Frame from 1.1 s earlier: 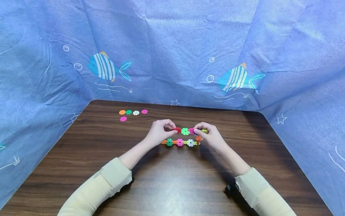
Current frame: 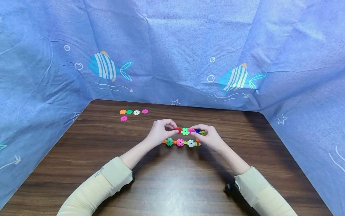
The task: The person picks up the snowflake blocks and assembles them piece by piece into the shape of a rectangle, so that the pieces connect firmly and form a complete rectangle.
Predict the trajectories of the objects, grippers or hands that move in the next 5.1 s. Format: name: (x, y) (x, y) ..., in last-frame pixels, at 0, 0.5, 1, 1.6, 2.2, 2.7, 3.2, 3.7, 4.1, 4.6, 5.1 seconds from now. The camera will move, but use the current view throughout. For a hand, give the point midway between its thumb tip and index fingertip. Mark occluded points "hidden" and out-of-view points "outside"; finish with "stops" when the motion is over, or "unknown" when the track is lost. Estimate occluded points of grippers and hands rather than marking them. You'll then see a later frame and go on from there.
pink snowflake block: (124, 118) (124, 118) (124, 118) (124, 118) (124, 118) (124, 118) (124, 119) (124, 124) (125, 125) (131, 122) (141, 118)
left hand: (177, 131) (180, 132) (180, 130) (166, 123) (139, 117) (127, 119) (123, 121) (125, 124) (126, 125) (133, 122) (143, 118)

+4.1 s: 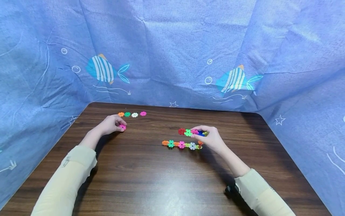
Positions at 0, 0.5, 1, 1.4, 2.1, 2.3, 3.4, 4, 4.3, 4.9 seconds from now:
pink snowflake block: (122, 128) (129, 124) (139, 120) (148, 120) (165, 128) (168, 130) (172, 134) (173, 134) stops
left hand: (124, 128) (131, 124) (141, 120) (150, 120) (167, 129) (170, 130) (174, 133) (176, 134) (176, 134) (170, 134)
right hand: (191, 134) (191, 134) (190, 134) (190, 134) (190, 134) (189, 135) (184, 136) stops

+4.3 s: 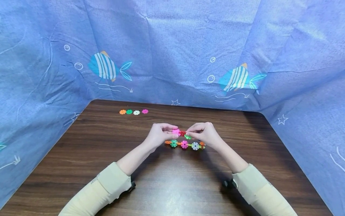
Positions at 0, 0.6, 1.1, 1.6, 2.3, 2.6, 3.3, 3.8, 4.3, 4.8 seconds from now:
red snowflake block: (183, 134) (184, 133) (187, 131) (188, 132) (189, 131) (189, 131) (191, 130) (190, 130) (190, 130) (191, 128)
pink snowflake block: (176, 133) (178, 132) (181, 131) (182, 133) (183, 132) (183, 132) (185, 130) stops
magenta snowflake block: (145, 111) (145, 111) (145, 111) (145, 111) (145, 111) (146, 111) (147, 122) (146, 118) (153, 118) (163, 121)
left hand: (178, 132) (172, 133) (159, 121) (149, 113) (145, 114) (147, 115) (147, 122) (146, 120) (153, 118) (163, 121)
right hand: (186, 135) (188, 133) (190, 132) (192, 131) (193, 131) (193, 131) (192, 133) (193, 133) (192, 133) (191, 129)

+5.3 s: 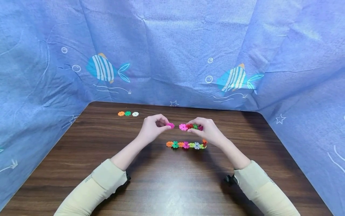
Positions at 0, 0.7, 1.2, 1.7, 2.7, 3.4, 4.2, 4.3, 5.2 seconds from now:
magenta snowflake block: (170, 126) (175, 129) (175, 129) (175, 129) (178, 129) (177, 129) (178, 128) stops
white snowflake block: (135, 114) (135, 114) (135, 114) (135, 114) (135, 114) (135, 114) (136, 119) (135, 122) (140, 125)
left hand: (170, 126) (174, 129) (176, 130) (174, 130) (142, 113) (136, 117) (135, 120) (135, 122) (140, 124)

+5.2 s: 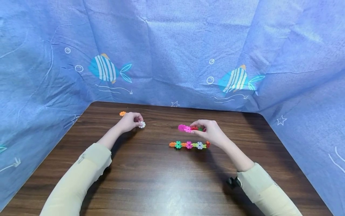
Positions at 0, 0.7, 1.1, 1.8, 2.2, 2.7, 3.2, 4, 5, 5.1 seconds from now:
magenta snowflake block: (182, 128) (183, 125) (183, 124) (181, 128) (180, 129) (181, 128) (180, 128) (180, 127) (184, 121) (184, 121)
white snowflake block: (142, 125) (156, 124) (168, 128) (173, 131) (174, 131) (175, 131) (176, 132) (176, 131) (179, 126) (179, 126)
left hand: (141, 124) (155, 123) (166, 127) (172, 130) (174, 130) (174, 129) (175, 130) (177, 131) (180, 127) (180, 127)

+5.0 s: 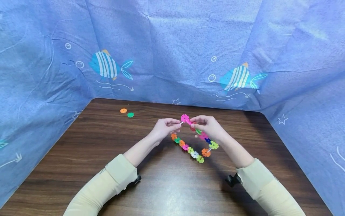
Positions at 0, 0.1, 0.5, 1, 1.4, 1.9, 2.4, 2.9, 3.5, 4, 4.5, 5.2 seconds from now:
multicolored snowflake block assembly: (195, 143) (193, 144) (188, 148) (179, 151) (175, 151) stops
red snowflake block: (194, 129) (193, 130) (192, 133) (189, 136) (187, 139) (187, 141) (186, 140) (186, 139) (188, 140) stops
pink snowflake block: (189, 123) (189, 124) (189, 127) (188, 130) (187, 134) (187, 135) (186, 134) (186, 133) (188, 134) stops
magenta snowflake block: (185, 119) (185, 119) (185, 122) (187, 124) (186, 128) (186, 130) (186, 128) (185, 126) (188, 127) stops
white snowflake block: (181, 124) (181, 124) (180, 125) (180, 126) (181, 128) stops
left hand: (181, 125) (181, 125) (180, 126) (181, 127) (181, 130) (181, 130) (181, 131) (183, 133) (178, 129) (181, 130) (181, 131) (171, 126)

